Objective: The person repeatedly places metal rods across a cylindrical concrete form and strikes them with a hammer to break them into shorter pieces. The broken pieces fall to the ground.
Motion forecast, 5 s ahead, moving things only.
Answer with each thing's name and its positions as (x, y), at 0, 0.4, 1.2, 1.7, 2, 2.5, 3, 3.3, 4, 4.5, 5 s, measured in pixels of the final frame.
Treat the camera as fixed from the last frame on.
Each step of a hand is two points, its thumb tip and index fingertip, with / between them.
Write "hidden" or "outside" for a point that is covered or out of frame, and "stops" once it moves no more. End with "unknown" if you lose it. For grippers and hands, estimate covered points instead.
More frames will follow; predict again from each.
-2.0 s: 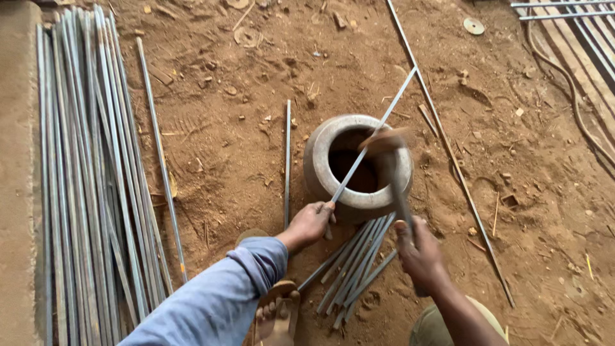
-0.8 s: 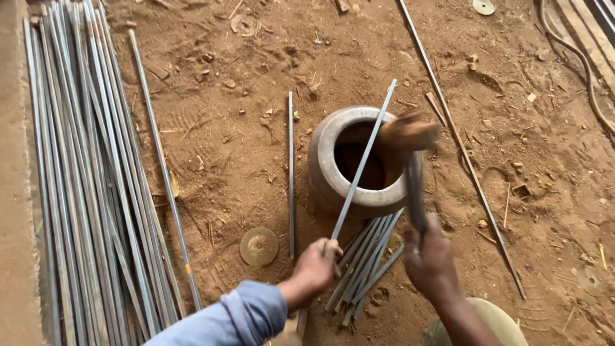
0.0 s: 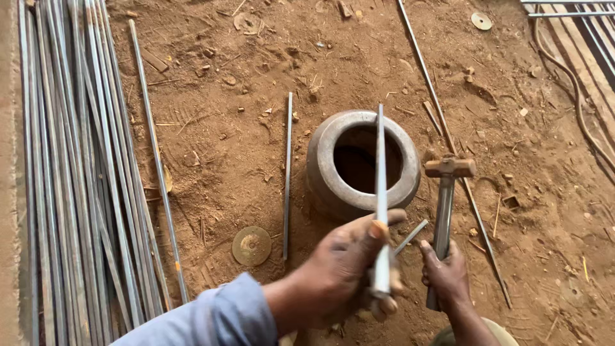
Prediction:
hammer with rusty head and metal handle: (444, 216) (556, 144) (408, 126) (385, 163) (399, 240) (406, 203) (411, 201) (429, 219) (445, 173) (437, 155) (434, 174)
grey square metal rod: (381, 192) (291, 203) (274, 208) (279, 209) (350, 202) (400, 189) (395, 185) (374, 137) (348, 170) (317, 215) (281, 191)
left hand: (371, 230)/(397, 224) (226, 270)/(224, 290) (227, 284)/(227, 284) (219, 285)/(222, 261) (320, 256)/(330, 240) (399, 232)/(427, 223) (398, 229)/(419, 229) (350, 195)/(348, 220) (303, 229)/(290, 261) (239, 316)/(224, 317) (218, 275)/(197, 295)
right hand: (422, 245)/(428, 248) (484, 207)/(487, 203) (387, 177)/(392, 179) (393, 211)/(394, 205) (381, 288)/(392, 286) (390, 290)/(397, 287) (387, 285)/(392, 281) (409, 272)/(416, 268) (426, 218)/(438, 218) (427, 202)/(444, 200) (426, 217)/(431, 217)

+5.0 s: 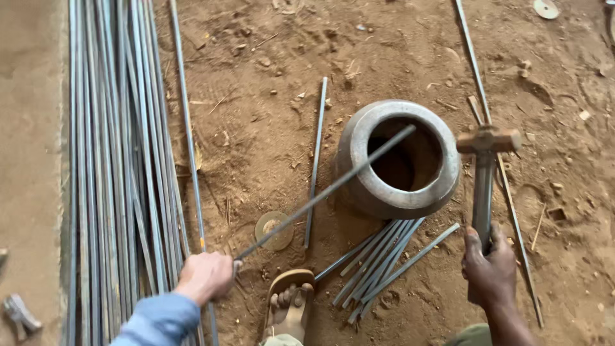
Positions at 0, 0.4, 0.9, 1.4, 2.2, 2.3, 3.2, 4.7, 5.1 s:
hammer with rusty head and metal handle: (483, 187) (463, 200) (450, 209) (452, 208) (525, 184) (495, 177) (487, 187) (469, 196) (532, 185)
grey square metal rod: (322, 195) (280, 169) (298, 198) stops
grey square metal rod: (316, 161) (316, 161) (310, 141) (441, 207) (367, 187) (349, 190) (395, 183) (469, 212) (373, 198)
left hand: (241, 261)/(219, 277) (286, 235)/(283, 234) (289, 188)/(291, 198) (409, 251)/(429, 242) (287, 241)/(289, 246) (265, 251)/(267, 266) (293, 240)/(309, 195) (440, 252)/(468, 251) (298, 269)/(306, 281)
right hand: (467, 234)/(473, 234) (453, 245)/(466, 245) (448, 254)/(462, 250) (450, 258)/(463, 255) (481, 250)/(494, 246) (459, 234)/(468, 236) (466, 237)/(469, 237) (450, 255)/(461, 248) (481, 246)/(492, 244)

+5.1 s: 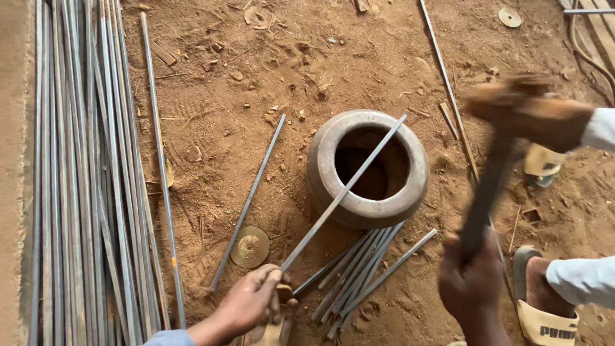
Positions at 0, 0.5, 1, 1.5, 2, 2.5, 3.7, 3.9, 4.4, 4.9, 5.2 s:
hammer with rusty head and metal handle: (492, 173) (446, 184) (430, 184) (438, 173) (465, 185) (464, 184) (416, 191) (417, 193) (439, 209) (487, 196) (449, 203)
grey square metal rod: (341, 196) (367, 208) (414, 200) (337, 197) (385, 213) (370, 213) (234, 173) (222, 172) stops
short grey square metal rod: (325, 270) (325, 270) (325, 270) (325, 270) (325, 270) (325, 270) (325, 270) (325, 270) (337, 234) (362, 185) (372, 178)
left hand: (277, 274)/(286, 285) (338, 272)/(360, 256) (409, 242)/(434, 256) (270, 283)/(274, 300) (381, 276)/(380, 315) (352, 257)/(372, 297) (237, 249)/(235, 234) (298, 277)/(308, 262) (303, 249)/(296, 246) (320, 228)/(325, 221) (357, 203)/(375, 205)
right hand: (449, 237)/(460, 234) (434, 238)/(450, 238) (428, 244)/(431, 247) (418, 231)/(432, 229) (440, 233)/(450, 235) (442, 241)/(445, 239) (419, 241)/(431, 241) (416, 248)/(425, 246) (431, 268)/(431, 264) (451, 255)/(452, 253) (434, 253)/(447, 258)

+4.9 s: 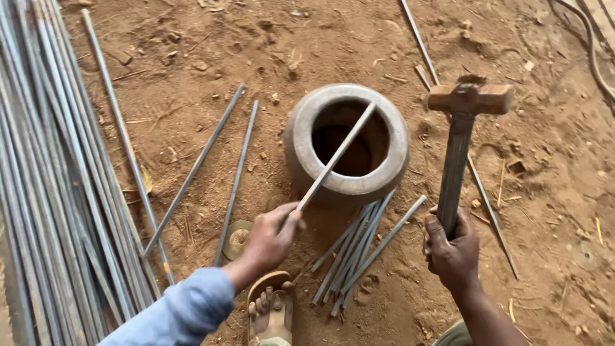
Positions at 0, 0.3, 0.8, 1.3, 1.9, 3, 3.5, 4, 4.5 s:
hammer with rusty head and metal handle: (456, 159) (423, 170) (406, 167) (440, 147) (530, 88) (384, 166) (364, 147) (345, 129) (397, 195)
short grey square metal rod: (330, 165) (336, 157) (354, 130) (314, 137) (274, 167) (299, 146) (319, 139) (342, 132) (369, 124)
left hand: (296, 214)/(301, 206) (327, 184)/(346, 183) (354, 149)/(383, 149) (293, 186)/(295, 205) (246, 226)/(246, 236) (282, 162)/(297, 152) unknown
right hand: (427, 222)/(429, 219) (413, 221)/(426, 223) (399, 221)/(407, 219) (416, 217)/(435, 209) (414, 172)/(424, 179) (393, 221)/(394, 220) unknown

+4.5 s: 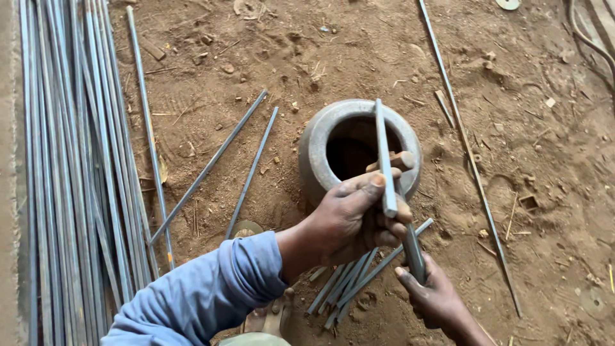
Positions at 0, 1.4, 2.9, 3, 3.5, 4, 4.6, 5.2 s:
hammer with rusty head and metal handle: (406, 221) (417, 192) (463, 189) (527, 172) (396, 185) (392, 200) (558, 162) (431, 154)
short grey square metal rod: (384, 156) (370, 163) (359, 173) (340, 187) (307, 173) (190, 194) stops
short grey square metal rod: (335, 260) (335, 260) (335, 260) (335, 260) (335, 260) (337, 211) (340, 154) (326, 156)
left hand: (374, 179)/(402, 171) (367, 189)/(381, 230) (343, 225)/(342, 250) (310, 243)/(296, 254) (250, 241)/(238, 259) (331, 273)/(329, 268) (289, 205)/(290, 186) (273, 198)/(275, 181)
right hand: (395, 269)/(405, 266) (415, 249)/(425, 248) (438, 253)/(444, 252) (462, 246)/(473, 245) (403, 235)/(415, 229) (398, 253)/(403, 249) (475, 242)/(493, 239) (413, 212)/(430, 200)

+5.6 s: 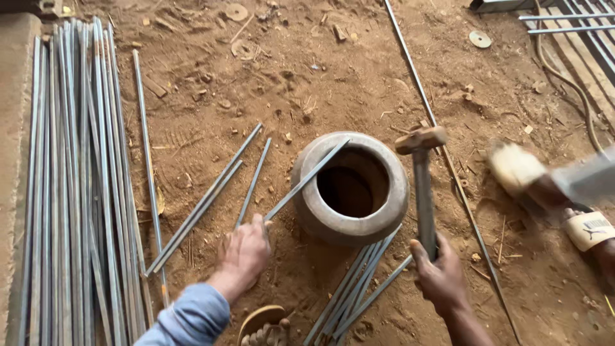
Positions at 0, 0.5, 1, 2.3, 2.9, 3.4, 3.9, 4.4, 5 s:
hammer with rusty head and metal handle: (424, 192) (395, 166) (375, 172) (375, 183) (408, 186) (399, 259) (406, 261) (462, 230) (425, 270)
short grey square metal rod: (306, 181) (295, 189) (287, 195) (309, 179) (317, 175) (339, 182) (362, 169) (357, 156) (358, 176)
left hand: (265, 222)/(257, 232) (255, 228)/(248, 236) (242, 242)/(241, 245) (281, 214)/(279, 226) (315, 260)/(322, 249) (326, 224)/(337, 214) (365, 190)/(397, 201) (329, 208)/(320, 235) (329, 233)/(327, 239)
right hand: (415, 242)/(418, 237) (389, 228)/(389, 223) (379, 229)/(384, 226) (385, 229)/(387, 230) (400, 262)/(401, 257) (394, 318)/(409, 309) (396, 310)/(406, 307) (414, 288)/(429, 284) (414, 320)/(428, 312)

